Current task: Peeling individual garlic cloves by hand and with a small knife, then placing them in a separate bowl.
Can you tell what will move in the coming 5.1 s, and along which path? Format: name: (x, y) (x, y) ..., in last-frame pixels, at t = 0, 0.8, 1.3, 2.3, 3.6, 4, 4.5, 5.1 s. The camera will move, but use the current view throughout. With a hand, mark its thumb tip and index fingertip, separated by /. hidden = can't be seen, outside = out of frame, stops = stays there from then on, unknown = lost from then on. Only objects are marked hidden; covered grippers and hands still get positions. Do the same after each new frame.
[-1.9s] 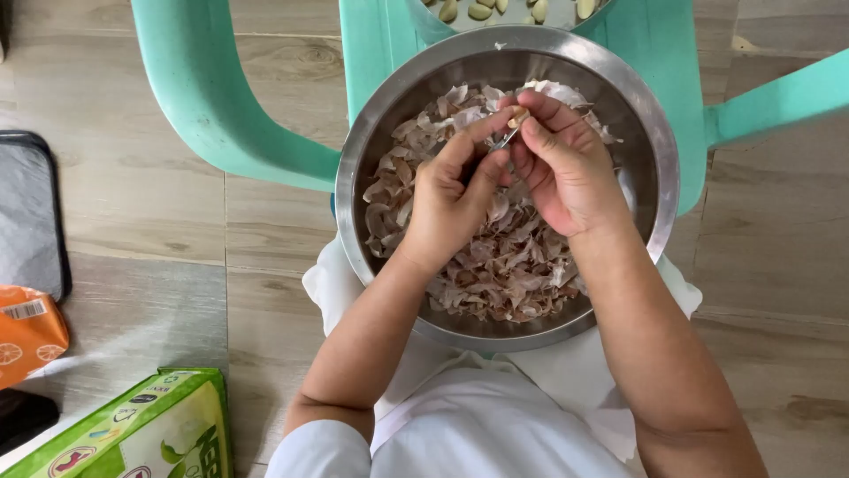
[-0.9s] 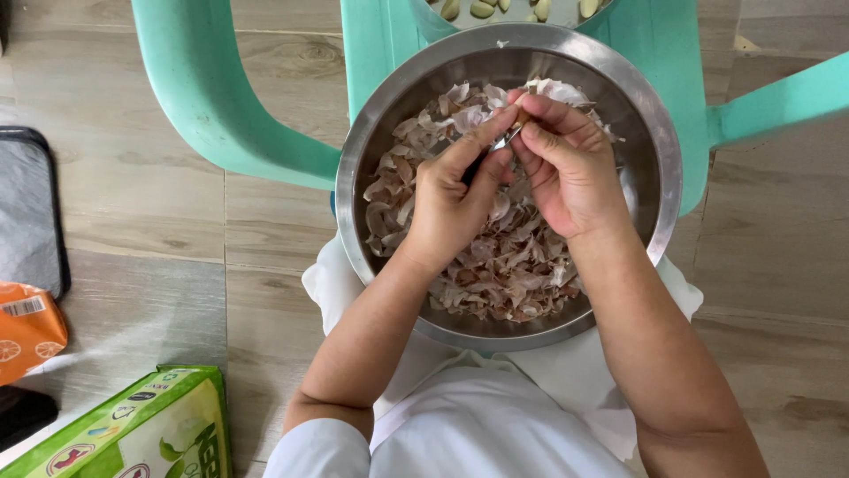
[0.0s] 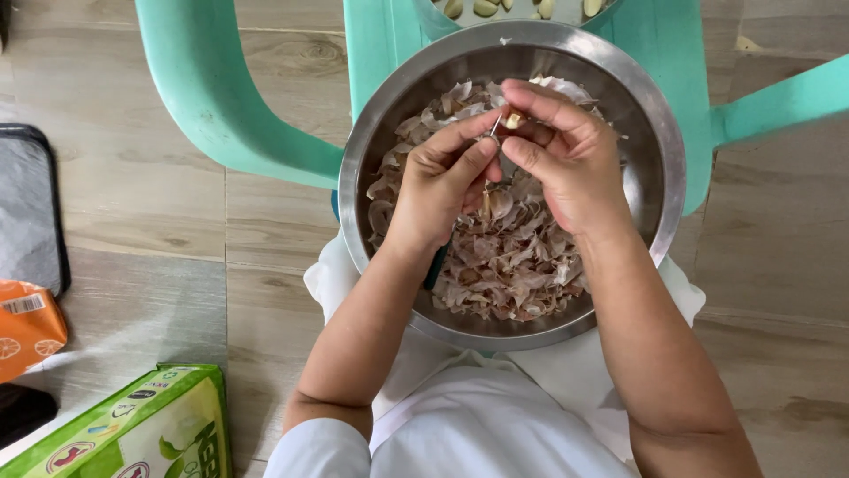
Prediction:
small knife with dark teal handle: (463, 203) (454, 192) (464, 178) (462, 213) (458, 207) (468, 206) stops
garlic clove: (513, 119) (535, 102) (518, 114) (518, 118) (531, 110) (519, 115) (506, 122) (506, 123)
left hand: (488, 146)/(498, 113) (486, 144)/(480, 94) (504, 151)/(510, 109) (495, 147)/(506, 116) (483, 139)/(485, 99) (500, 146)/(504, 110) (486, 138)/(493, 101) (482, 139)/(492, 105)
right hand: (505, 147)/(514, 94) (543, 115)/(541, 68) (519, 123)/(516, 82) (511, 128)/(512, 86) (527, 123)/(538, 90) (514, 132)/(533, 104) (502, 141)/(517, 120) (504, 140)/(515, 116)

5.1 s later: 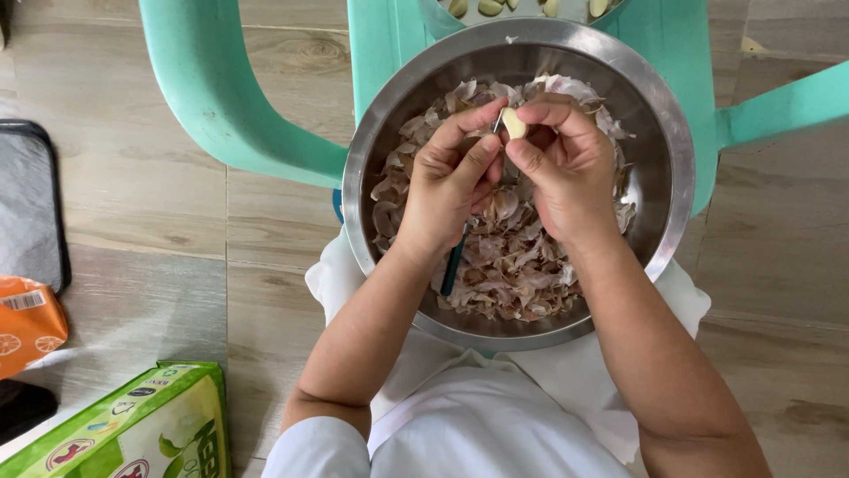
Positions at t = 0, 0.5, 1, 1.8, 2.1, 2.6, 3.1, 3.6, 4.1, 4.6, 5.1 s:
small knife with dark teal handle: (472, 203) (472, 205) (469, 197) (469, 187) (480, 171) (482, 169) (464, 196) (453, 188) (437, 185) (441, 192) (451, 197)
garlic clove: (513, 122) (530, 112) (532, 107) (540, 111) (534, 118) (533, 122) (533, 116) (560, 97) hidden hidden hidden
partial garlic bulb with stem: (503, 204) (503, 204) (503, 204) (503, 204) (503, 204) (503, 204) (503, 204) (503, 204) (503, 204) (501, 157) (495, 152)
left hand: (490, 138)/(500, 104) (497, 146)/(508, 112) (492, 142)/(498, 104) (506, 150)/(507, 118) (517, 158)/(518, 118) (513, 156)/(521, 124) (486, 137)/(493, 108) (472, 130)/(476, 101) (447, 117)/(437, 96) (510, 140)/(486, 112) (483, 128)/(494, 130)
right hand: (511, 139)/(523, 116) (544, 112)/(544, 92) (527, 123)/(536, 84) (530, 119)/(564, 86) (529, 127)/(554, 93) (523, 127)/(551, 93) (524, 122)/(556, 89) (566, 103)/(572, 78) (533, 66)/(528, 42) (507, 159)/(507, 135) (513, 135)/(519, 127)

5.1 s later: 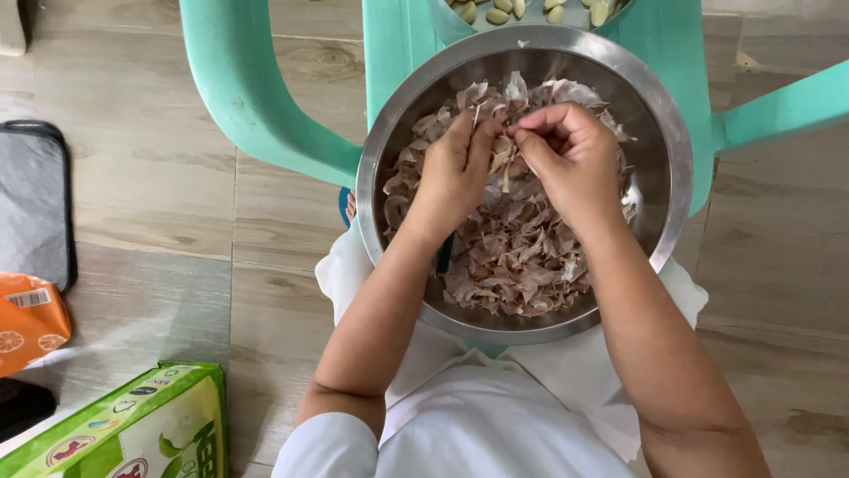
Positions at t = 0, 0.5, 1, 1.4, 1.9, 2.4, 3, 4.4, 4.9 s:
small knife with dark teal handle: (458, 193) (456, 183) (466, 177) (490, 168) (489, 167) (481, 167) (476, 168) (488, 169) (491, 174)
garlic clove: (515, 133) (533, 122) (531, 122) (541, 114) (531, 129) (525, 126) (528, 129) (545, 113) (541, 119)
left hand: (490, 127)/(500, 129) (493, 124)/(477, 108) (512, 143)/(510, 138) (517, 153)/(517, 97) (515, 148)/(525, 110) (505, 150)/(512, 122) (506, 138)/(519, 113) (520, 157)/(532, 123) (516, 158)/(535, 128)
right hand: (519, 134)/(525, 126) (531, 129)/(531, 98) (534, 119)/(532, 96) (544, 117)/(544, 92) (533, 125)/(530, 112) (517, 126)/(524, 103) (532, 126)/(528, 110) (546, 119)/(535, 95) (546, 121)/(532, 98)

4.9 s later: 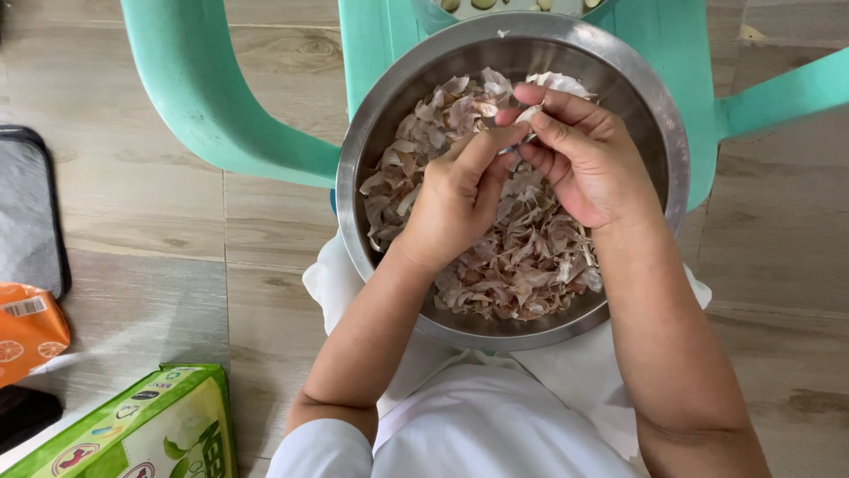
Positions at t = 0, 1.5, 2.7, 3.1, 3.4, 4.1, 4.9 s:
small knife with dark teal handle: (478, 178) (462, 182) (462, 187) (462, 215) (468, 207) (473, 207) (476, 192)
left hand: (504, 160)/(522, 128) (502, 156)/(502, 98) (498, 146)/(508, 110) (492, 148)/(509, 116) (491, 146)/(504, 113) (488, 144)/(497, 108) (512, 158)/(516, 121)
right hand: (535, 118)/(519, 94) (527, 130)/(522, 85) (508, 134)/(519, 99) (517, 133)/(518, 99) (521, 122)/(523, 82) (520, 115)/(530, 94) (530, 125)/(530, 97)

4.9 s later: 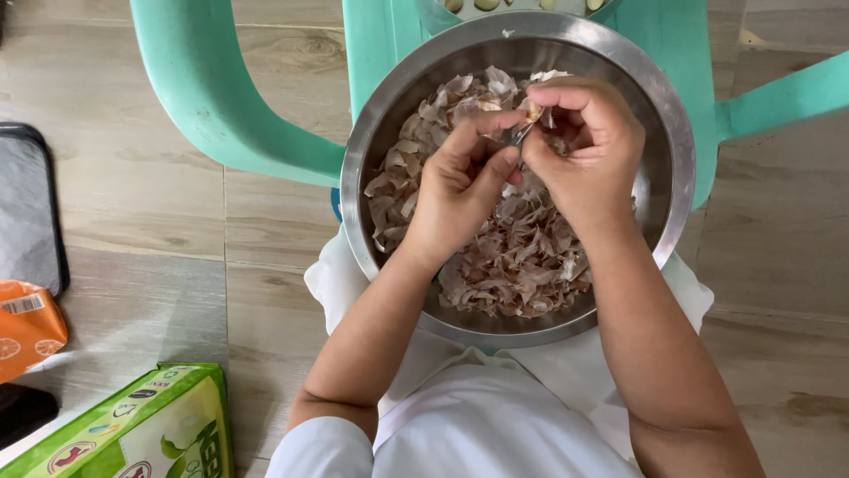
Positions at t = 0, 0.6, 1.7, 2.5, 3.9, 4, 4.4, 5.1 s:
small knife with dark teal handle: (480, 190) (478, 190) (471, 193) (473, 165) (477, 175) (478, 175) (476, 175) (475, 202)
left hand: (516, 156)/(520, 119) (513, 154)/(518, 114) (498, 143)/(501, 109) (505, 152)/(514, 117) (515, 155)/(512, 108) (515, 155)/(511, 109) (511, 153)/(511, 112) (494, 142)/(503, 115)
right hand: (534, 124)/(535, 96) (524, 120)/(526, 99) (527, 118)/(545, 92) (520, 137)/(524, 104) (523, 120)/(526, 91) (526, 117)/(520, 95) (520, 117)/(519, 104) (514, 118)/(520, 92)

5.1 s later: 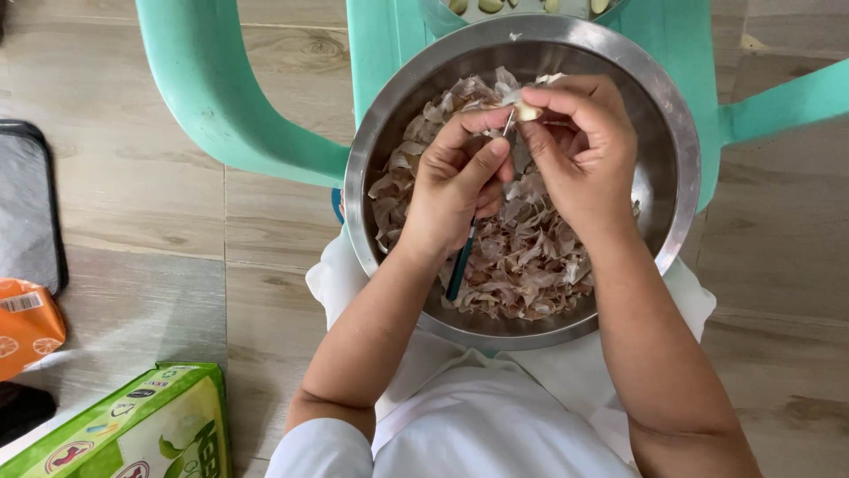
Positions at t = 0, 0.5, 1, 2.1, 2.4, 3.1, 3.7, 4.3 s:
small knife with dark teal handle: (480, 204) (468, 196) (481, 203) (437, 180) (442, 193) (456, 196) (452, 193) (447, 180)
garlic clove: (528, 110) (541, 102) (552, 104) hidden hidden hidden hidden hidden
garlic clove: hidden hidden hidden hidden hidden (495, 140) (498, 141) (535, 114)
partial garlic bulb with stem: hidden hidden hidden (479, 168) (482, 165) (472, 136) (463, 136) hidden
left hand: (501, 145)/(510, 117) (480, 134)/(484, 104) (513, 151)/(518, 107) (432, 107)/(432, 84) (482, 127)/(469, 103) (470, 128)/(483, 133) (467, 118)/(473, 133) (466, 103)/(463, 75)
right hand: (520, 121)/(527, 95) (546, 110)/(546, 83) (570, 99)/(551, 85) (492, 183)/(504, 160) (472, 190)/(478, 155) (488, 155)/(506, 129) (485, 155)/(496, 134) (531, 122)/(532, 97)

